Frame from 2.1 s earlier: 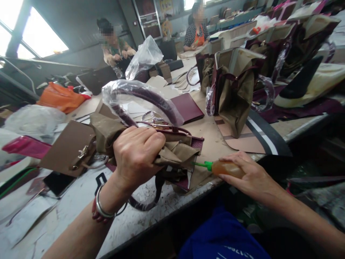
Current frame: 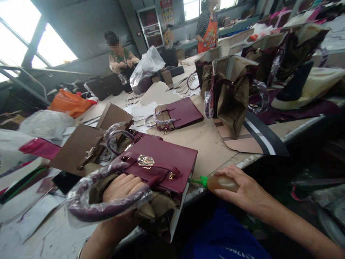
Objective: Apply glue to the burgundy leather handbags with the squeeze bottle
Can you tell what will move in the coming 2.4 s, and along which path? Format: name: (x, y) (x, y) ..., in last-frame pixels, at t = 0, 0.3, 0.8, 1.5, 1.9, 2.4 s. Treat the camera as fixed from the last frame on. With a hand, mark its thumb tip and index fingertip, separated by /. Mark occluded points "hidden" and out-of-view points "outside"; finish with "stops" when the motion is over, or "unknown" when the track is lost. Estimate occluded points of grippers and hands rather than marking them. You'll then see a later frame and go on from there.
glue squeeze bottle with green nozzle: (223, 184) (224, 186) (223, 189) (224, 202) (226, 227) (222, 208)
right hand: (217, 188)/(214, 177) (219, 191)/(216, 179) (218, 191)/(216, 181) (218, 206)/(215, 194) (219, 233)/(212, 216) (216, 213)/(213, 199)

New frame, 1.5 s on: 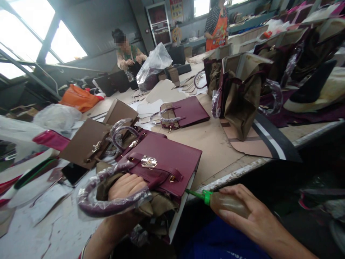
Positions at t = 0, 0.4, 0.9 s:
glue squeeze bottle with green nozzle: (229, 204) (229, 230) (226, 210)
right hand: (222, 208)/(219, 195) (222, 235)/(215, 218) (220, 214)/(216, 200)

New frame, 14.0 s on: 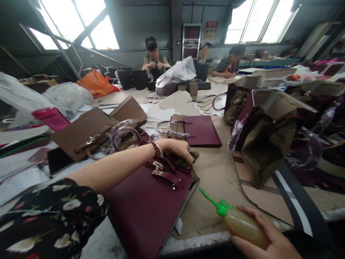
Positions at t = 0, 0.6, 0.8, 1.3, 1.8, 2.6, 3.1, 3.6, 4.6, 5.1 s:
burgundy leather handbag with olive lining: (151, 201) (152, 198) (152, 199) (152, 199) (152, 199) (151, 199) (146, 203) (138, 189) (132, 197) (137, 188)
glue squeeze bottle with green nozzle: (244, 226) (235, 205) (232, 203) (226, 211) (228, 205) (216, 230) (222, 223) outside (225, 239) (224, 253)
left hand: (191, 165)/(187, 162) (191, 162)/(187, 162) (192, 163)/(188, 162) (192, 163)/(189, 163) (192, 163)/(189, 163) (191, 163)/(187, 162) (188, 164)/(183, 162) (179, 148)/(175, 146) (175, 153)/(170, 147) (173, 145)/(163, 141)
right hand: (237, 230)/(236, 211) (229, 208)/(230, 190) (228, 208)/(226, 191) (228, 213)/(220, 196) (228, 209)/(222, 192) (220, 239)/(210, 216) (220, 230)/(215, 206) (219, 255)/(218, 219) (220, 228)/(216, 203) (217, 243)/(211, 217)

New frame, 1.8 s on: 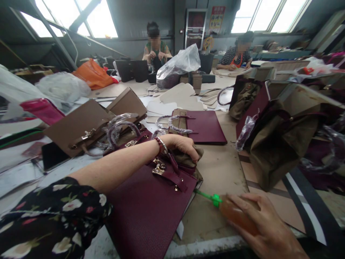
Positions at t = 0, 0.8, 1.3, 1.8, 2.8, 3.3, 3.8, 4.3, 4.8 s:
burgundy leather handbag with olive lining: (151, 201) (151, 202) (144, 207) (135, 193) (127, 204) (133, 197) (135, 219) (128, 241) (142, 216)
glue squeeze bottle with green nozzle: (238, 214) (224, 241) (233, 232) outside (236, 238) (230, 249) (224, 254) (220, 256) (236, 257)
left hand: (195, 164)/(192, 162) (195, 163)/(190, 162) (191, 164)/(186, 162) (182, 148)/(177, 144) (178, 154)/(172, 147) (178, 146)/(164, 141) (174, 183)/(158, 176) (165, 208)/(154, 201) (178, 182)/(165, 179)
right hand: (234, 214)/(228, 196) (225, 247)/(214, 221) (225, 238)/(220, 212) outside/(227, 231) (228, 239)/(224, 211) (223, 254)/(217, 226) (219, 253)/(216, 230) outside/(210, 236) outside/(229, 235)

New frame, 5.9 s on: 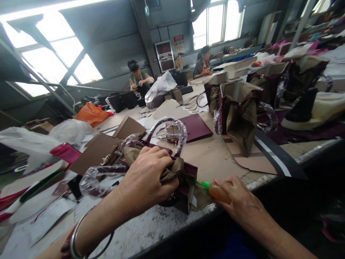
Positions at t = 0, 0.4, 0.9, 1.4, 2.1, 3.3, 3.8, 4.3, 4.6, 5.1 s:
burgundy leather handbag with olive lining: (164, 183) (164, 184) (157, 193) (148, 211) (143, 220) (143, 231) (143, 228) (143, 230) (144, 229) (145, 226)
glue squeeze bottle with green nozzle: (222, 192) (222, 210) (223, 212) (224, 215) (223, 220) (226, 245) (226, 243) (226, 245) (223, 240) (222, 258)
left hand: (175, 174)/(170, 176) (172, 178)/(165, 183) (156, 205)/(151, 213) (143, 241)/(140, 245) outside outside outside outside outside outside
right hand: (220, 198)/(214, 182) (224, 217)/(212, 198) (224, 218)/(214, 199) (224, 222)/(214, 201) (222, 231)/(213, 207) (222, 251)/(213, 222) (222, 252)/(214, 222) (222, 251)/(213, 222) (218, 246)/(211, 219) outside/(210, 236)

